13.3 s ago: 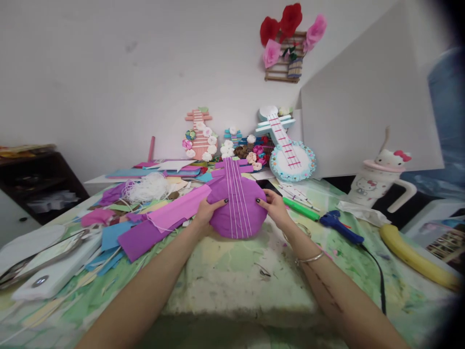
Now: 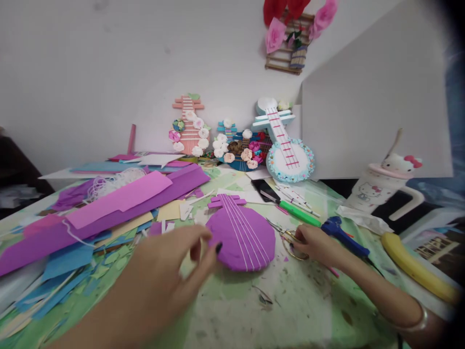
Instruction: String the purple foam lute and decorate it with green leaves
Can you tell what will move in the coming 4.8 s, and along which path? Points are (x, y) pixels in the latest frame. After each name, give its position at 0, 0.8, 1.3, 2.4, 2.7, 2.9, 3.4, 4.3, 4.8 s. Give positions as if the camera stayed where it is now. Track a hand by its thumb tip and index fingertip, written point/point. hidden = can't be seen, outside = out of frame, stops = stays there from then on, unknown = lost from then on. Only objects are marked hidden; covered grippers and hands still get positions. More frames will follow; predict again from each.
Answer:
purple foam lute: (239, 235) (236, 234) (220, 207) (218, 201) stops
gold-handled scissors: (288, 238) (291, 234) (296, 204) (268, 205) (268, 207) (274, 203) (269, 202) (256, 226) (256, 229)
light green paper sheet: hidden (180, 251) (181, 221) (225, 239) (225, 234) (229, 229) (231, 222) (231, 232) (229, 232)
right hand: (295, 241)/(300, 243) (298, 242)/(314, 247) (289, 215)/(296, 216) (251, 219)/(261, 217) (250, 219)/(258, 217) (256, 213)/(263, 212) (255, 212)/(256, 213) (249, 234)/(258, 239) (244, 232)/(259, 240)

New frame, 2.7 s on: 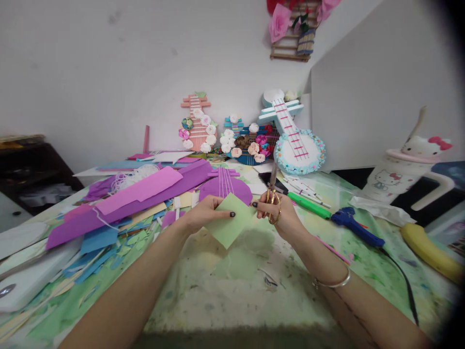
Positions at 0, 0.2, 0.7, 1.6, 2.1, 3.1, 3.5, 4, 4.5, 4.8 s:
gold-handled scissors: (272, 194) (277, 190) (273, 189) (261, 213) (261, 216) (265, 200) (250, 211) (250, 211) (248, 214) (247, 213)
light green paper sheet: (230, 220) (234, 215) (235, 209) (235, 218) (234, 218) (232, 194) (208, 182) (207, 183) (218, 187) (217, 187)
left hand: (236, 215)/(238, 213) (231, 201)/(239, 208) (235, 209)/(239, 204) (238, 206)/(238, 211) (237, 206)/(238, 210) (246, 206)/(244, 201) (220, 186)/(217, 181) (219, 186)/(215, 180) (229, 194)/(227, 189) (229, 193)/(227, 190)
right hand: (254, 206)/(262, 204) (260, 200)/(267, 199) (258, 198)/(260, 200) (254, 221)/(262, 226) (249, 219)/(263, 226) (251, 202)/(256, 211) (244, 209)/(252, 228) (242, 210)/(254, 229) (239, 217)/(253, 233) (238, 217)/(252, 233)

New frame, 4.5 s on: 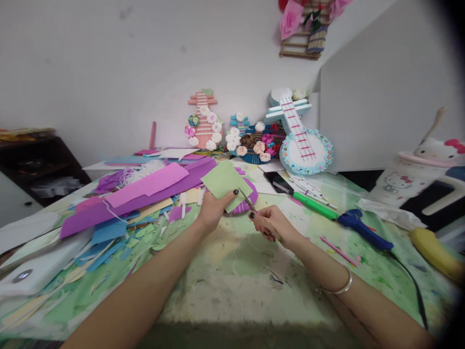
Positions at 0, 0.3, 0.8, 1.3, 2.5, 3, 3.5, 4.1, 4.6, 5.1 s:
gold-handled scissors: (255, 211) (255, 211) (255, 212) (254, 212) (259, 226) (259, 226) (258, 227) (262, 213) (266, 201) (267, 201)
light green paper sheet: (226, 184) (225, 184) (225, 184) (225, 184) (229, 204) (229, 204) (229, 205) (223, 202) (227, 238) (227, 238)
left hand: (237, 191)/(234, 187) (237, 190)/(234, 187) (236, 191)/(234, 186) (237, 191)/(234, 187) (228, 206)/(229, 204) (228, 209)/(229, 205) (229, 209)/(227, 203) (225, 212)/(227, 207) (247, 234)/(245, 220) (246, 260)/(241, 241)
right hand: (246, 214)/(260, 231) (245, 214)/(259, 230) (244, 216)/(261, 230) (243, 217)/(259, 231) (256, 232)/(271, 243) (256, 236)/(272, 243) (255, 238)/(271, 242) (254, 220)/(269, 229) (255, 202)/(267, 217) (257, 200)/(266, 217)

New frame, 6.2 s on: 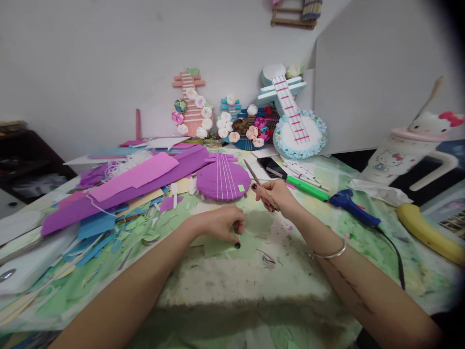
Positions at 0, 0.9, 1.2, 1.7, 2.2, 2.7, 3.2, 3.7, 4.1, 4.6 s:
gold-handled scissors: (259, 184) (254, 187) (257, 183) (252, 192) (249, 195) (248, 195) (247, 194) (258, 184) (254, 185) (250, 198)
small green paper piece: (237, 232) (241, 193) (242, 194) (234, 184) (234, 183) (233, 182) (232, 182) (241, 190) (240, 190) (236, 187)
left hand: (238, 247)/(238, 235) (241, 202)/(243, 207) (243, 197)/(242, 191) (236, 181)/(229, 183) (236, 181)/(229, 182) (235, 181)/(228, 182) (234, 181)/(227, 182) (243, 196)/(242, 196) (244, 193)/(245, 194) (236, 191)/(235, 193)
right hand: (248, 186)/(259, 200) (244, 196)/(246, 205) (252, 196)/(255, 200) (245, 194)/(253, 209) (240, 196)/(252, 211) (239, 196)/(253, 212) (236, 201)/(253, 213) (246, 192)/(251, 198) (243, 196)/(248, 202) (241, 203)/(254, 213)

